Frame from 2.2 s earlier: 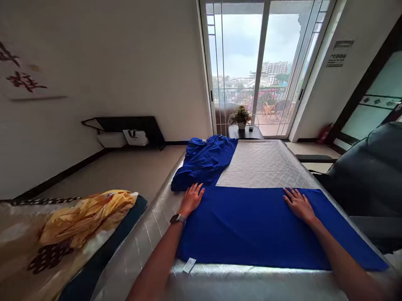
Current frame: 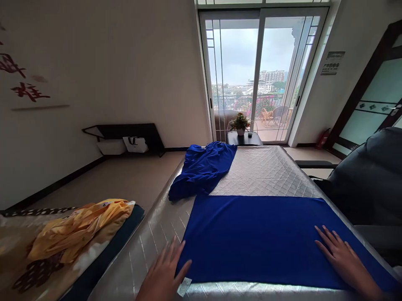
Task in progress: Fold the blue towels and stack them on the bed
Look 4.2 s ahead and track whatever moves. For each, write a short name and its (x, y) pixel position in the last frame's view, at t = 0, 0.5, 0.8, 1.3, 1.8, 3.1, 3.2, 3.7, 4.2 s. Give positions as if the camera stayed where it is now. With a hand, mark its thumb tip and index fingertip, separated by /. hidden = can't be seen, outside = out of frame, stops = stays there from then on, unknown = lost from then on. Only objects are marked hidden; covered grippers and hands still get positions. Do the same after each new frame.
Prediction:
blue towel with white tag: (271, 237) (267, 238) (263, 236) stops
left hand: (189, 260)/(186, 240) (205, 187)/(206, 183) (200, 190)/(202, 185) (208, 208)/(206, 196) (205, 208)/(203, 196) (205, 208)/(200, 196) (205, 209)/(199, 197) (203, 206)/(199, 196) (208, 209)/(206, 197)
right hand: (321, 249)/(317, 231) (296, 207)/(295, 198) (296, 208)/(295, 198) (290, 204)/(291, 195) (212, 214)/(214, 202) (308, 202)/(312, 195) (301, 200)/(303, 193) (214, 205)/(220, 194) (224, 209)/(227, 197)

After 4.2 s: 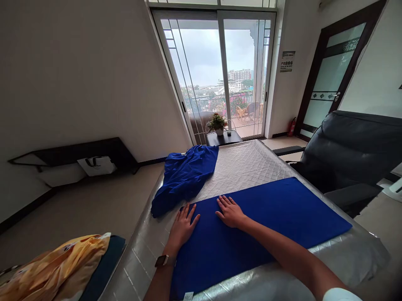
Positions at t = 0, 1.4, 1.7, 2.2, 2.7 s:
left hand: (198, 216)/(195, 205) (208, 259)/(205, 237) stops
right hand: (215, 212)/(216, 199) (285, 186)/(285, 178) (225, 233)/(227, 213) (287, 219)/(287, 203) (312, 215)/(310, 203)

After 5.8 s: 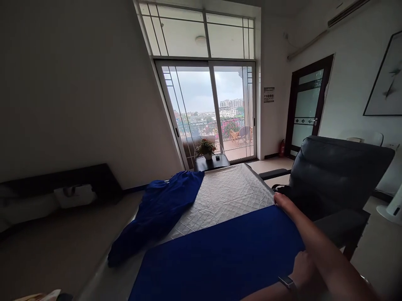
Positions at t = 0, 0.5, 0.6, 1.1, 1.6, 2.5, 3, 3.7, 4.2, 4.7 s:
blue towel with white tag: (225, 258) (213, 273) (209, 276) (197, 290) outside outside (206, 272) (217, 235) (218, 244) (214, 263)
left hand: (334, 263)/(337, 268) (278, 280)/(281, 277) (265, 286)/(266, 280) outside outside outside (100, 249)/(103, 235) (140, 258)/(139, 245) (166, 266)/(171, 262) outside

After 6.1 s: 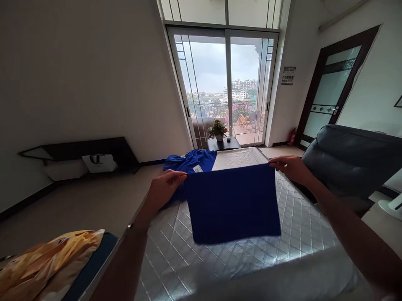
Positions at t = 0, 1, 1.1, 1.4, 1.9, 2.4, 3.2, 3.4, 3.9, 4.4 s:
blue towel with white tag: (234, 204) (229, 206) (229, 206) (229, 210) (229, 213) stops
left hand: (187, 175)/(186, 176) (198, 233)/(199, 234) (197, 234)/(198, 235) (195, 243)/(197, 242) (194, 249)/(197, 247) (225, 226)/(228, 225) (210, 230)/(198, 218) (209, 230)/(196, 220) (245, 203)/(239, 195) (210, 209)/(200, 201)
right hand: (270, 164)/(268, 164) (269, 219)/(263, 219) (269, 221)/(263, 221) (269, 224)/(263, 226) (271, 228)/(266, 231) (251, 214)/(251, 204) (250, 215)/(251, 204) (247, 205)/(248, 195) (245, 201)/(247, 192) (245, 201)/(247, 192)

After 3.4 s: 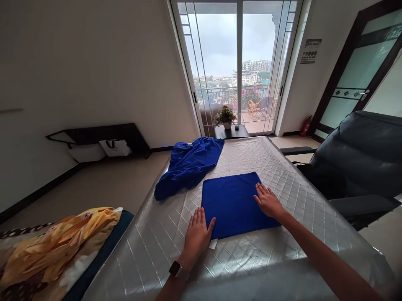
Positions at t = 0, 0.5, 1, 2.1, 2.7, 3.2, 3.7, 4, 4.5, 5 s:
left hand: (214, 219)/(202, 208) (253, 195)/(246, 186) (216, 198)/(206, 190) (250, 180)/(245, 174) (215, 185)/(207, 179) (215, 185)/(207, 179) (240, 180)/(235, 176) (251, 183)/(245, 177) (213, 184)/(205, 179) (213, 184)/(206, 179)
right hand: (254, 197)/(255, 186) (252, 192)/(255, 183) (252, 192)/(255, 183) (248, 180)/(249, 173) (247, 180)/(249, 173) (249, 179)/(250, 172) (249, 179)/(249, 172) (250, 179)/(249, 172) (249, 179)/(250, 172) (251, 186)/(252, 178)

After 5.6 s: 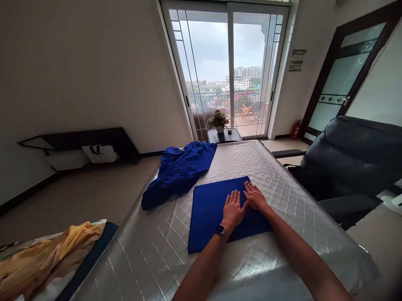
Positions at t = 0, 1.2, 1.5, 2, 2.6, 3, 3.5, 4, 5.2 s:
left hand: (247, 202)/(241, 191) (238, 213)/(229, 200) (253, 217)/(245, 204) (205, 234)/(198, 218) (247, 222)/(239, 206) (238, 226)/(231, 210) (208, 235)/(197, 220) (242, 211)/(235, 198) (207, 207)/(197, 199)
right hand: (244, 192)/(244, 184) (251, 212)/(251, 200) (252, 212)/(252, 201) (251, 213)/(253, 202) (254, 223)/(255, 209) (255, 223)/(255, 209) (251, 211)/(251, 200) (247, 202)/(248, 192) (241, 184)/(242, 177)

